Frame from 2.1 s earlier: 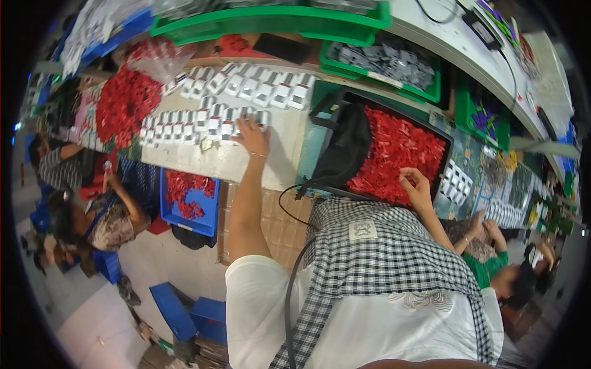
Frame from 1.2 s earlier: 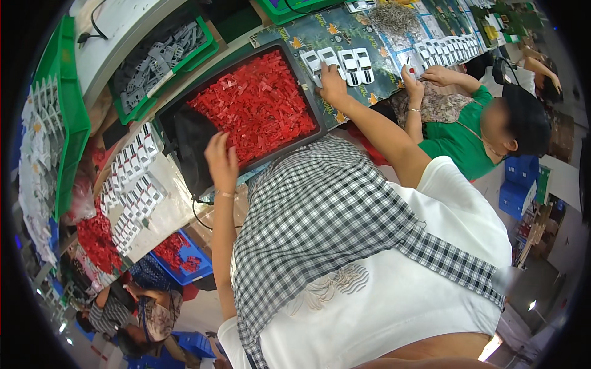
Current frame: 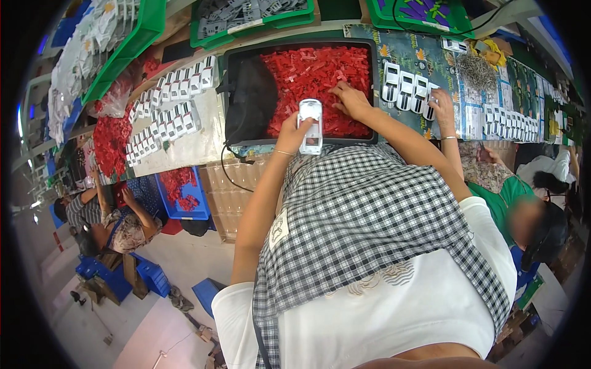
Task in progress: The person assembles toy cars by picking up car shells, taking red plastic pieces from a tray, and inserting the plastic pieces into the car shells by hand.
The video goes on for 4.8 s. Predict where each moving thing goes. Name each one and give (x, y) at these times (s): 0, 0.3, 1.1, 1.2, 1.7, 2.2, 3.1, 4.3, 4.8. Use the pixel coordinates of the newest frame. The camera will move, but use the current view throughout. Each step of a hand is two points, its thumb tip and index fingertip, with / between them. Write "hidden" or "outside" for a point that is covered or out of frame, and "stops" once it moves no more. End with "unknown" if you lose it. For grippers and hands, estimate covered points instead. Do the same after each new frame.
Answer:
white toy car shell: (310, 126) (277, 134) (282, 122) (287, 120) (301, 117) (301, 119) (307, 118) (247, 111) (212, 108)
small red plastic piece: hidden (342, 92) (299, 111) (303, 111) (312, 113) (311, 112) (316, 112) (270, 104) hidden
left hand: (311, 119)/(313, 116) (289, 123)/(292, 119) (288, 101)/(302, 97) (294, 101)/(309, 100) (302, 101)/(317, 101) (302, 101)/(316, 101) (316, 109)/(320, 106) (264, 102)/(266, 100) (231, 112)/(213, 104)
right hand: (335, 102)/(333, 94) (341, 95)/(341, 92) (309, 113)/(302, 106) (313, 113)/(309, 106) (323, 120)/(320, 114) (317, 118)/(317, 112) (317, 111)/(324, 93) (299, 105)/(303, 91) (310, 106)/(310, 101)

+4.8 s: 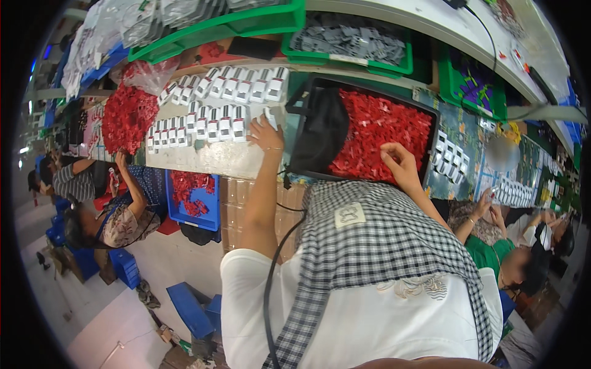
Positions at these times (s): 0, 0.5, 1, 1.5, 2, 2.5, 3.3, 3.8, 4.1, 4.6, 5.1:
white toy car shell: (239, 124) (239, 124) (236, 123) (225, 122) stops
white toy car shell: (270, 121) (267, 124) (248, 125) (235, 123) stops
white toy car shell: (448, 155) (448, 155) (448, 155) (448, 155) (440, 150) (439, 161) (363, 168) (380, 168) (387, 172) stops
small red plastic piece: hidden hidden hidden hidden hidden hidden (393, 132) (385, 157) (378, 163) stops
left hand: (278, 128)/(263, 114) (278, 137)/(263, 120) (253, 133)/(242, 116) (248, 130)/(238, 117) (312, 137)/(313, 124) (399, 174)/(415, 151) (356, 156)/(357, 149) (367, 147)/(374, 150) (370, 147)/(380, 149) stops
right hand: (383, 155)/(382, 150) (367, 150)/(366, 145) (369, 153)/(369, 148) (432, 170)/(436, 167) (431, 152)/(430, 159) (427, 164)/(424, 160) (391, 141)/(391, 137) (387, 160)/(390, 155) (381, 171)/(384, 168) stops

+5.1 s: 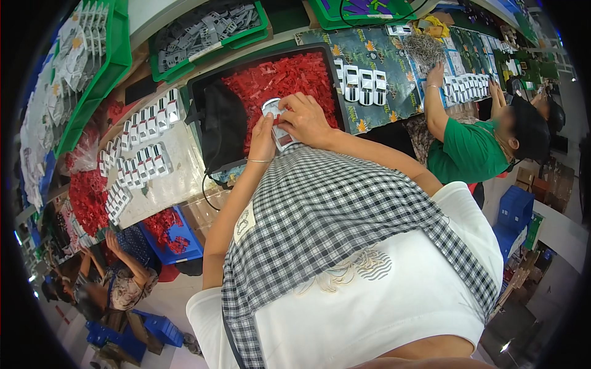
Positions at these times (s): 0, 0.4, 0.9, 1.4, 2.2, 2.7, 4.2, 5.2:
white toy car shell: (279, 125) (278, 125) (277, 126) (274, 125) (215, 122) (180, 143) (161, 158) (161, 158)
white toy car shell: (380, 88) (380, 88) (380, 88) (380, 88) (380, 88) (380, 88) (389, 83) (307, 88)
small red plastic piece: (277, 121) (275, 119) (276, 121) (274, 122) (219, 118) hidden hidden hidden
left hand: (267, 113)/(278, 110) (264, 113)/(275, 110) (273, 116)/(278, 114) (272, 119)/(274, 115) (212, 116)/(213, 114) (191, 146)/(175, 138) (262, 120)/(262, 104) (275, 117)/(272, 108)
right hand: (284, 127)/(284, 122) (282, 125)/(282, 121) (280, 121)/(279, 101) (275, 120)/(277, 109) (271, 111)/(271, 105) (319, 130)/(315, 114) (371, 96)/(379, 101) (313, 89)/(314, 88)

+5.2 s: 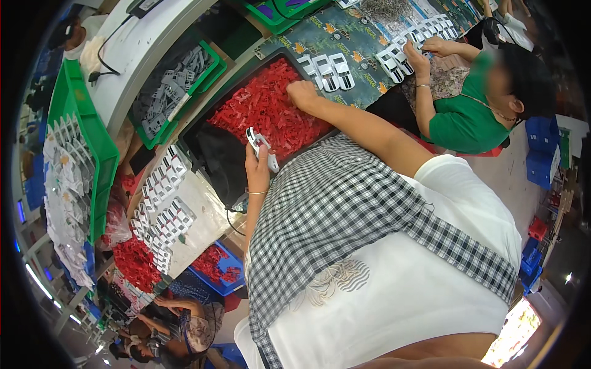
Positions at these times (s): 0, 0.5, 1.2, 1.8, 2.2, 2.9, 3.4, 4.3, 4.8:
white toy car shell: (262, 149) (265, 151) (265, 151) (268, 151) (270, 152) (209, 180) (193, 195) (190, 203) (190, 203)
white toy car shell: hidden hidden hidden (362, 73) (362, 73) (362, 73) (362, 73) (363, 73) (284, 135)
small red plastic piece: (289, 91) (260, 146) (260, 145) (266, 145) (268, 146) (208, 173) hidden hidden hidden
left hand: (264, 146)/(259, 137) (245, 143)/(258, 131) (247, 142)/(262, 132) (262, 141)/(268, 136) (265, 143)/(269, 139) (203, 176)/(203, 170) (203, 194)/(189, 195) (221, 159)/(212, 149) (296, 136)/(302, 117)
right hand: (293, 97)/(293, 95) (268, 146)/(266, 142) (267, 148)/(266, 142) (270, 144)/(261, 124) (267, 144)/(266, 129) (284, 127)/(281, 116) (315, 121)/(308, 114) (357, 88)/(371, 79) (302, 138)/(300, 135)

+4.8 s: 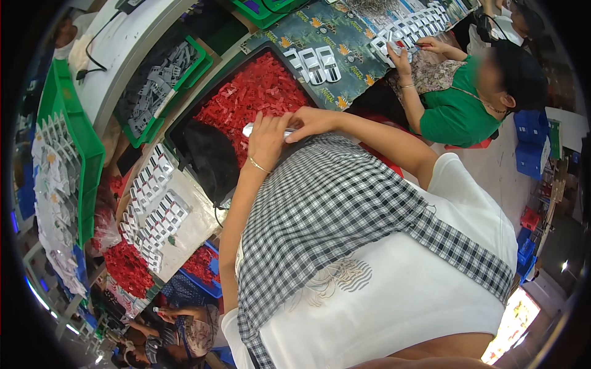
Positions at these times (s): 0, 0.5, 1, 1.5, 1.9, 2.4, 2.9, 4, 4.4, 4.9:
white toy car shell: (270, 132) (244, 167) (247, 157) (249, 147) (250, 143) (252, 143) (250, 145) (254, 148) (252, 151) (249, 157)
small red plastic piece: hidden hidden (278, 109) (242, 141) (247, 144) (248, 143) (248, 145) (252, 143) (250, 147) (247, 153)
left hand: (282, 132)/(288, 114) (236, 156)/(238, 150) (239, 149)/(239, 143) (226, 138)/(239, 127) (232, 137)/(245, 127) (234, 136)/(246, 127) (234, 137)/(242, 128) (248, 139)/(252, 133) (247, 143)/(248, 139) (244, 150)/(245, 146)
right hand: (288, 134)/(286, 132) (277, 117)/(272, 110) (284, 116)/(278, 109) (246, 144)/(241, 137) (256, 143)/(252, 139) (259, 144)/(254, 139) (254, 143)/(251, 139) (252, 140)/(245, 124) (249, 144)/(246, 131) (245, 148)/(243, 136)

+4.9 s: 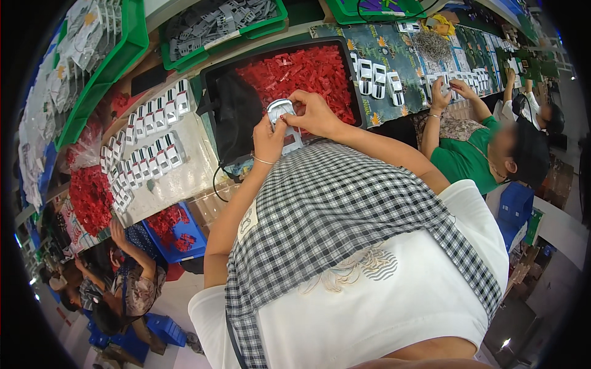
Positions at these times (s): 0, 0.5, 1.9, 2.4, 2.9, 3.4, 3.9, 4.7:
white toy car shell: (284, 126) (222, 128) (190, 142) stops
white toy car shell: (395, 89) (395, 89) (387, 77) (289, 125) (284, 121) (292, 116) (296, 115) (304, 127)
small red plastic piece: (284, 123) (219, 123) hidden hidden hidden hidden hidden hidden
small red plastic piece: hidden hidden hidden (318, 88) (305, 95) (288, 112) (291, 114) (297, 118)
left hand: (282, 118)/(283, 115) (214, 121)/(217, 118) (311, 106)/(314, 88) (287, 117)/(285, 117) (266, 111)/(280, 111) (280, 106)/(290, 104) (277, 106)/(290, 102) (291, 115)/(298, 113)
right hand: (286, 116)/(287, 105) (284, 118)/(282, 113) (380, 91)/(381, 87) (316, 94)/(316, 90) (306, 101)/(307, 96) (297, 116)/(291, 110) (299, 120)/(295, 115) (303, 118)/(304, 102)

